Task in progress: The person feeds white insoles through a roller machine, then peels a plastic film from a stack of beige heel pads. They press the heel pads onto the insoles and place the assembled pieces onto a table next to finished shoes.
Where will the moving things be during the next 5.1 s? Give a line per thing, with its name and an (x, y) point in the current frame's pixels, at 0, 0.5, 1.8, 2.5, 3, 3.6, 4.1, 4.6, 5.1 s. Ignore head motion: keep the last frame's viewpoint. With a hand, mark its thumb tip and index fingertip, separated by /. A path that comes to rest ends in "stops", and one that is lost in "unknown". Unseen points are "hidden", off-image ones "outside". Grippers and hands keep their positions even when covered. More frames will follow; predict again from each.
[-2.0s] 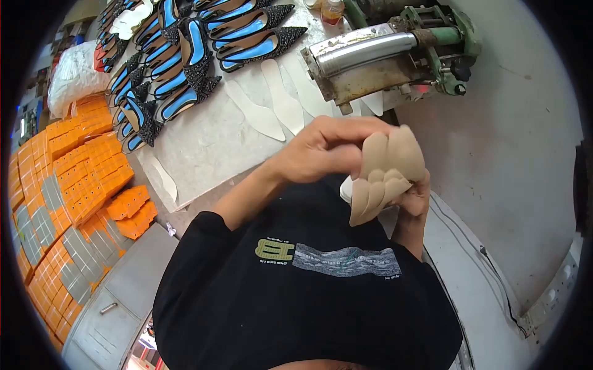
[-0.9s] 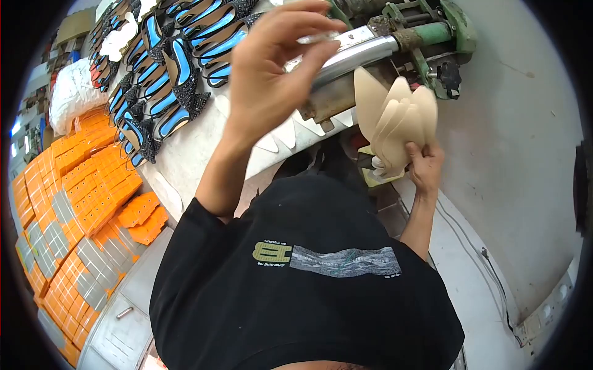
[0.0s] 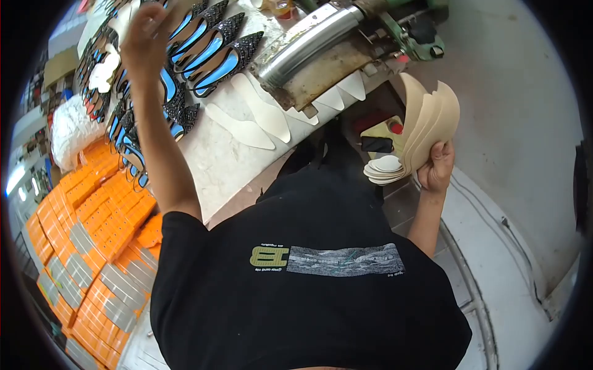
stack of beige insoles: (424, 128) (412, 143) (405, 107) (392, 135) (349, 169) (380, 104) (395, 103) (377, 126) (312, 183)
beige insole with white back: (333, 78) (338, 93) (339, 98) (339, 98) (339, 98) (339, 98) (339, 98) (339, 98) hidden
beige insole with white back: hidden hidden (282, 20) (326, 104) (326, 104) (326, 104) (326, 104) hidden hidden
beige insole with white back: hidden hidden hidden hidden (341, 142) (342, 88) (288, 33) (260, 105) (242, 106)
left hand: (182, 17)/(173, 11) (357, 107)/(350, 94) (162, 1)/outside (330, 136)/(335, 129) (307, 123)/(326, 119) (244, 16)/(248, 15) (226, 4)/outside (272, 121)/(271, 121) (286, 137)/(311, 139)
right hand: (436, 146)/(434, 125) (412, 170)/(419, 148) (408, 127)/(411, 105) (386, 170)/(401, 128) (360, 192)/(371, 151) (380, 119)/(382, 103) (392, 127)/(406, 96) (374, 158)/(411, 100) (343, 197)/(323, 169)

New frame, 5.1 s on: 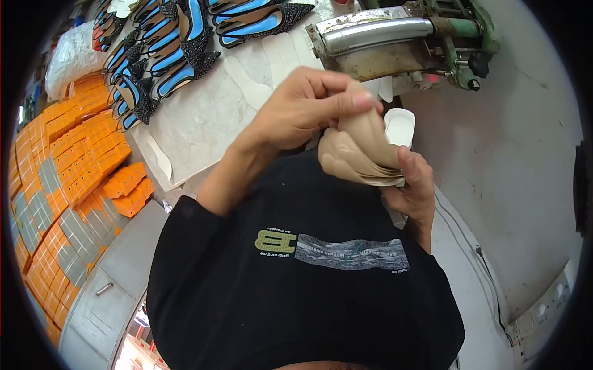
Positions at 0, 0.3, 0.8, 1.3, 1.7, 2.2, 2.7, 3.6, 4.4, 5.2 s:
stack of beige insoles: (361, 155) (388, 151) (424, 107) (421, 96) (437, 122) (391, 128) (430, 147) (439, 113) (415, 153) (389, 168)
beige insole with white back: (368, 129) (380, 111) (381, 81) (373, 45) (322, 59) (266, 83) stops
beige insole with white back: hidden hidden hidden hidden hidden hidden (389, 125) outside (376, 84) hidden
left hand: (360, 101)/(374, 113) (375, 80)/(393, 88) (374, 5)/outside outside outside (285, 112)/(280, 102) (401, 94)/(405, 87) outside (385, 95)/(386, 87) (387, 120)/(400, 118)
right hand: (374, 180)/(382, 144) (399, 166)/(404, 146) (421, 128)/(431, 114) (417, 118)/(427, 106) (432, 138)/(469, 115) (392, 163)/(416, 128) (413, 176)/(430, 157) (438, 124)/(444, 113) (420, 161)/(428, 144) (384, 180)/(411, 151)

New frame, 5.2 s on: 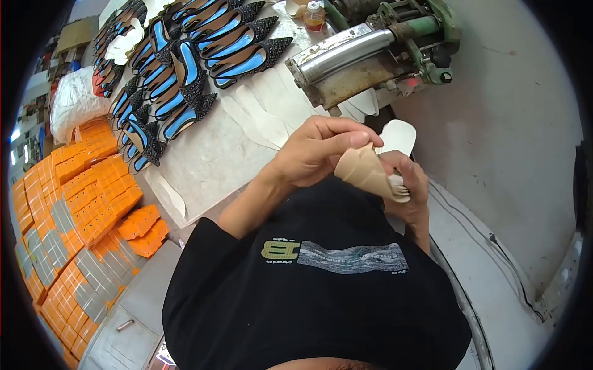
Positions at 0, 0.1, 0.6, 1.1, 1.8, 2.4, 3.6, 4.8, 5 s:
stack of beige insoles: (371, 171) (370, 169) (410, 116) (400, 93) (389, 117) (323, 177) (414, 107) (341, 137) (310, 165)
beige insole with white back: hidden (357, 145) (371, 92) (356, 64) (239, 131) (245, 135) stops
beige insole with white back: hidden hidden hidden hidden hidden (310, 152) (352, 54) (212, 158) (211, 148)
left hand: (358, 129)/(370, 125) (354, 128)/(366, 125) (330, 41)/(328, 29) (327, 32)/(327, 32) (238, 157)/(235, 157) (270, 140)/(303, 142) (319, 28)/(318, 27) (223, 177)/(221, 166) (263, 156)/(270, 132)
right hand: (372, 184)/(386, 152) (374, 186)/(382, 158) (401, 134)/(403, 122) (396, 110)/(397, 104) (401, 132)/(402, 116) (353, 196)/(345, 181) (413, 127)/(416, 116) (349, 165)/(349, 138) (339, 184)/(331, 168)

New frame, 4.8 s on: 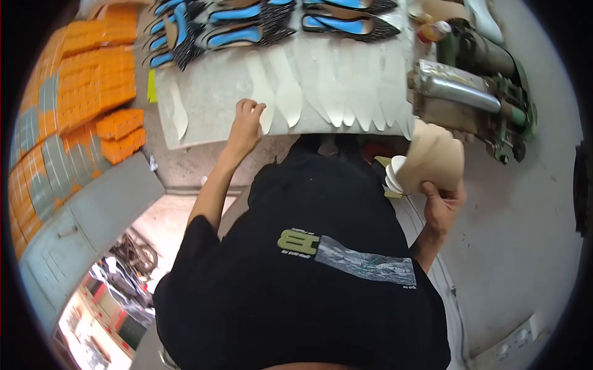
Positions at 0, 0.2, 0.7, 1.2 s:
stack of beige insoles: (430, 160) (417, 178) (456, 165) (476, 163)
beige insole with white back: (262, 92) (276, 83) stops
beige insole with white back: hidden (413, 146) (446, 132) (467, 85)
left hand: (262, 118)/(267, 107) (385, 142)/(398, 122) (489, 97)/(508, 85) (469, 46)/(467, 45)
right hand: (422, 187)/(437, 167) (419, 204)/(431, 190) (459, 168)/(465, 161) (469, 176)/(477, 168)

